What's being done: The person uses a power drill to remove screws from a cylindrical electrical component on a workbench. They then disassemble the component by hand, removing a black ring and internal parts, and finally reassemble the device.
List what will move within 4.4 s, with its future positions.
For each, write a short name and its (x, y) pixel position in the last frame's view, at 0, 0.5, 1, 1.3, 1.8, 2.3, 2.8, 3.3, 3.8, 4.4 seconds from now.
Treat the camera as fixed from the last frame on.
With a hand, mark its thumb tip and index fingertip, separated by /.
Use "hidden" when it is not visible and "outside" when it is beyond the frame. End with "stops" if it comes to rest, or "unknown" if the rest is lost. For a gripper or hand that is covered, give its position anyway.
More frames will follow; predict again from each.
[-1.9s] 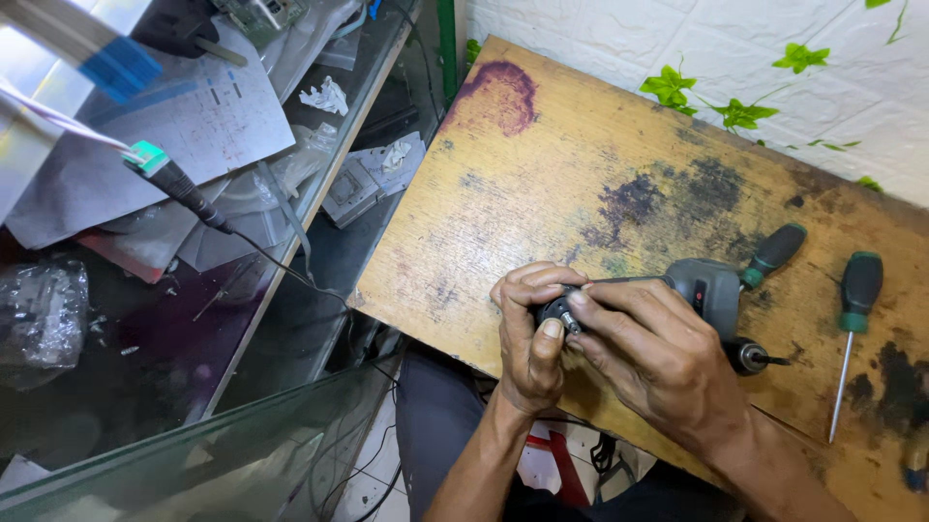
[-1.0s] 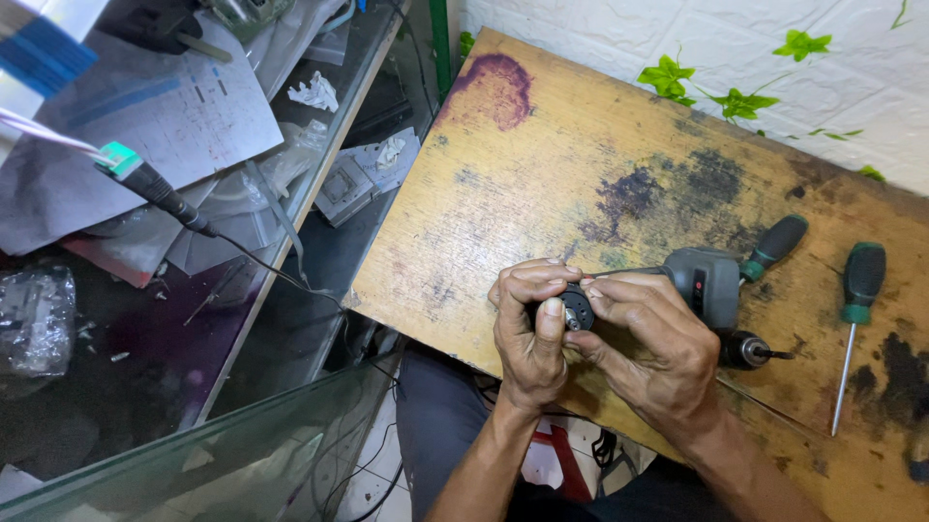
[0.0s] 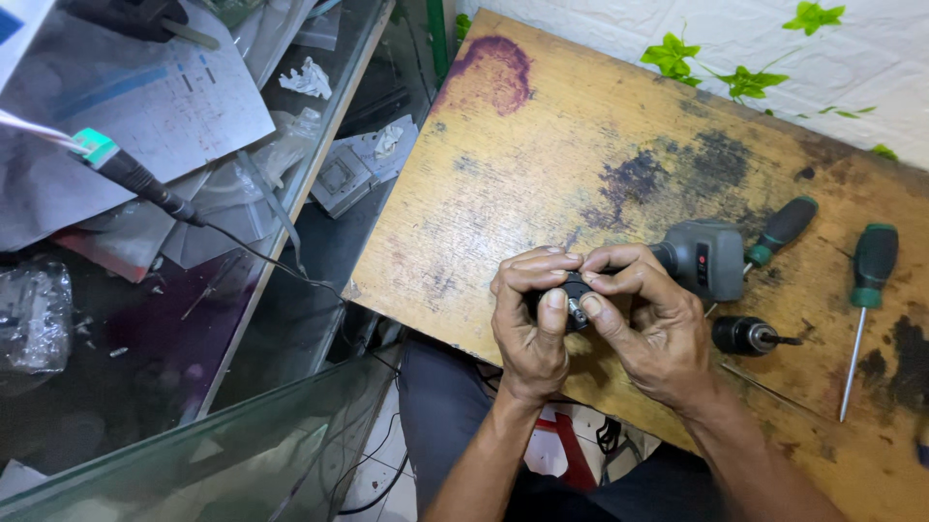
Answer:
grey cordless drill: (669, 260) (648, 248) (658, 245) (659, 234) (654, 226) (659, 230) (654, 231) (656, 227) (662, 227) (657, 242)
black perforated disc: (573, 304) (560, 294) (564, 292) (559, 280) (560, 274) (562, 280) (563, 287) (560, 286) (563, 258) (567, 259)
black clutch collar ring: (565, 303) (551, 293) (555, 294) (550, 281) (553, 275) (555, 279) (554, 285) (553, 286) (556, 262) (564, 262)
left hand: (555, 291)/(565, 283) (555, 300)/(529, 276) (553, 299)/(566, 276) (574, 305)/(562, 250) (566, 287)/(561, 245) (576, 292)/(554, 256) (583, 302)/(547, 270) (573, 292)/(570, 273) (566, 272)/(563, 245) (566, 275)/(558, 250)
right hand: (586, 298)/(588, 290) (583, 280)/(594, 286) (577, 273)/(590, 276) (572, 253)/(585, 263) (574, 259)/(585, 266) (577, 266)/(594, 273) (573, 275)/(591, 278) (571, 266)/(588, 270) (583, 237)/(579, 250) (644, 417)/(634, 389)

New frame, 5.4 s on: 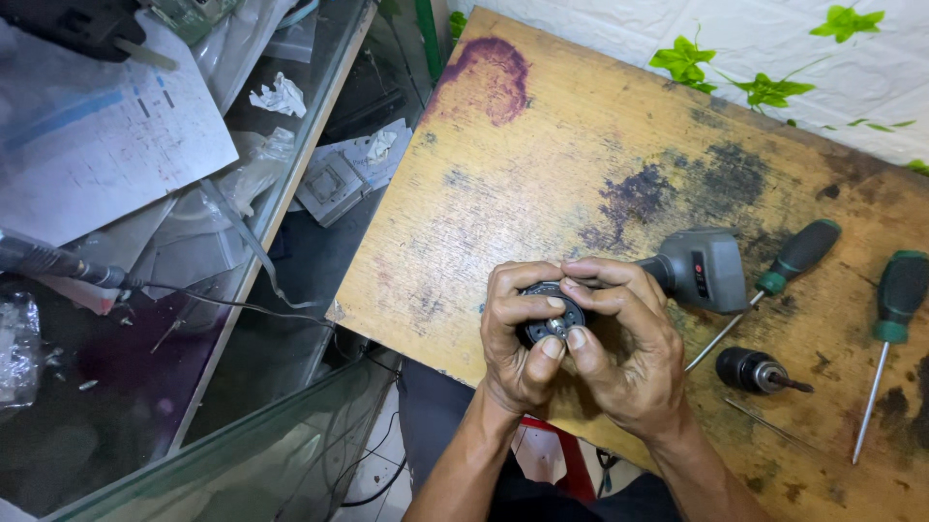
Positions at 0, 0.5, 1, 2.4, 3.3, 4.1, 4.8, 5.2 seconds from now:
grey cordless drill: (656, 271) (652, 267) (655, 263) (656, 269) (655, 269) (642, 276) (636, 279) (646, 262)
black clutch collar ring: (549, 315) (547, 312) (548, 305) (548, 311) (547, 311) (541, 311) (539, 309) (540, 297)
left hand: (552, 340)/(557, 308) (538, 324)/(558, 287) (542, 316)/(544, 285) (535, 321)/(540, 297) (533, 319)/(538, 298) (533, 325)/(533, 295) (529, 324)/(536, 301) (533, 317)/(536, 296)

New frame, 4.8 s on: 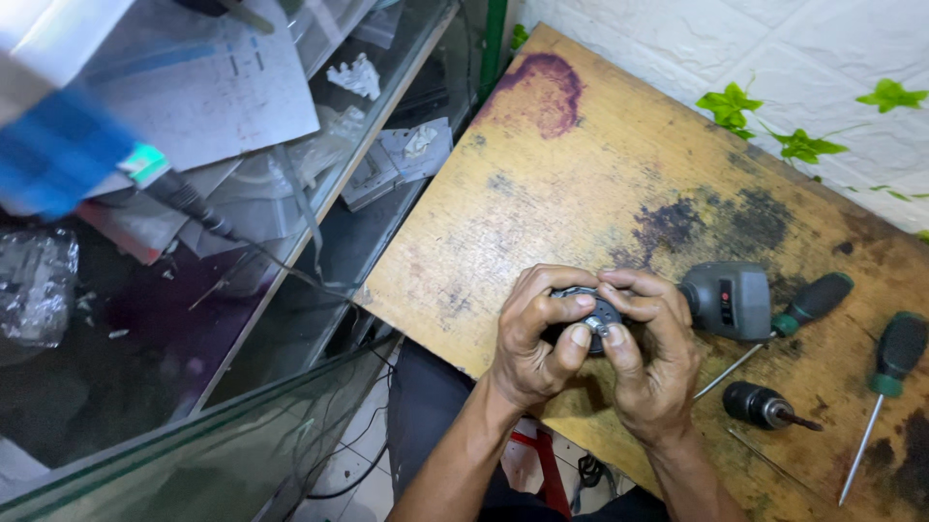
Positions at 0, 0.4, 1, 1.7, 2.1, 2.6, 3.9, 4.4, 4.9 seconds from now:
grey cordless drill: (688, 299) (699, 284) (710, 287) (665, 311) (663, 313) (652, 301) (728, 292) (746, 290) (733, 294)
left hand: (582, 328)/(588, 308) (587, 321)/(590, 302) (590, 324)/(596, 304) (578, 332)/(601, 284) (573, 338)/(602, 287) (567, 329)/(599, 285) (613, 326)/(603, 290) (614, 328)/(602, 289) (622, 324)/(610, 282)
right hand: (614, 326)/(602, 296) (609, 331)/(602, 293) (617, 315)/(596, 286) (597, 337)/(598, 305) (589, 344)/(599, 297) (581, 350)/(586, 289) (582, 328)/(590, 295) (580, 335)/(564, 301) (590, 324)/(588, 305)

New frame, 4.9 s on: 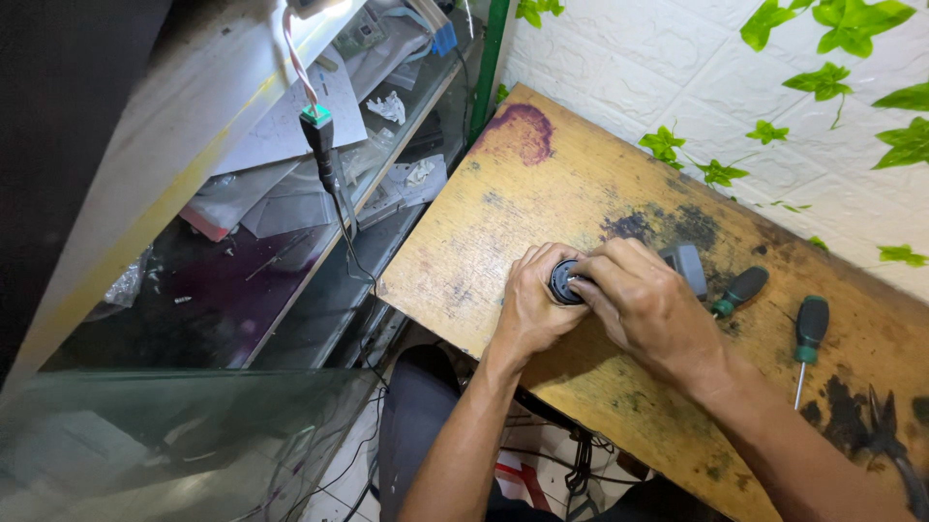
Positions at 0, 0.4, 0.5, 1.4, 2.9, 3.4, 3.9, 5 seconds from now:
grey cordless drill: (675, 267) (685, 259) (685, 259) (686, 252) (621, 281) stops
black perforated disc: (570, 280) (574, 279) (574, 278) (574, 279) (570, 282) (574, 279) (576, 273) (617, 347)
left hand: (596, 300)/(584, 266) (595, 301)/(581, 269) (594, 299)/(579, 271) (593, 302)/(579, 271) (584, 298)/(576, 271) (584, 295)/(579, 271) (598, 290)/(568, 276) (622, 315)/(582, 236)
right hand: (572, 284)/(570, 273) (576, 299)/(570, 260) (574, 298)/(569, 256) (572, 300)/(570, 270) (568, 299)/(550, 274) (570, 299)/(553, 268) (576, 287)/(561, 254) (673, 314)/(672, 302)

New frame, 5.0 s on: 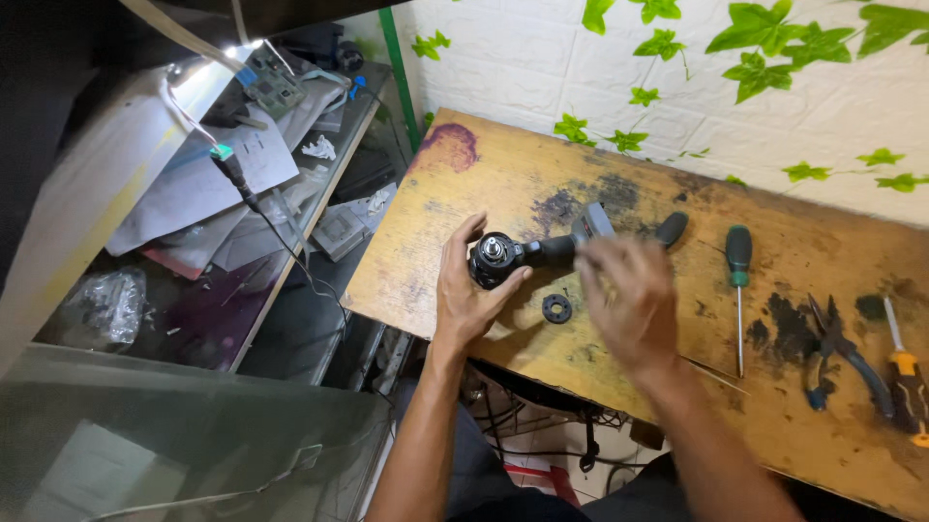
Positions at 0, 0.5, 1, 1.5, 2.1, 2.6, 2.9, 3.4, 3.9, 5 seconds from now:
black clutch collar ring: (493, 254) (497, 252) (497, 252) (497, 252) (494, 250) (489, 245) (489, 259) (559, 314) stops
left hand: (533, 272)/(483, 213) (522, 288)/(453, 249) (523, 297)/(473, 280) (554, 320)/(547, 304) (524, 266)/(488, 217) (518, 259)/(480, 216) (524, 265)/(487, 236) (568, 335)/(560, 310) (507, 260)/(488, 218) (506, 260)/(491, 217)
right hand: (581, 263)/(580, 253) (562, 186)/(559, 197) (572, 230)/(580, 234) (584, 319)/(575, 310) stops

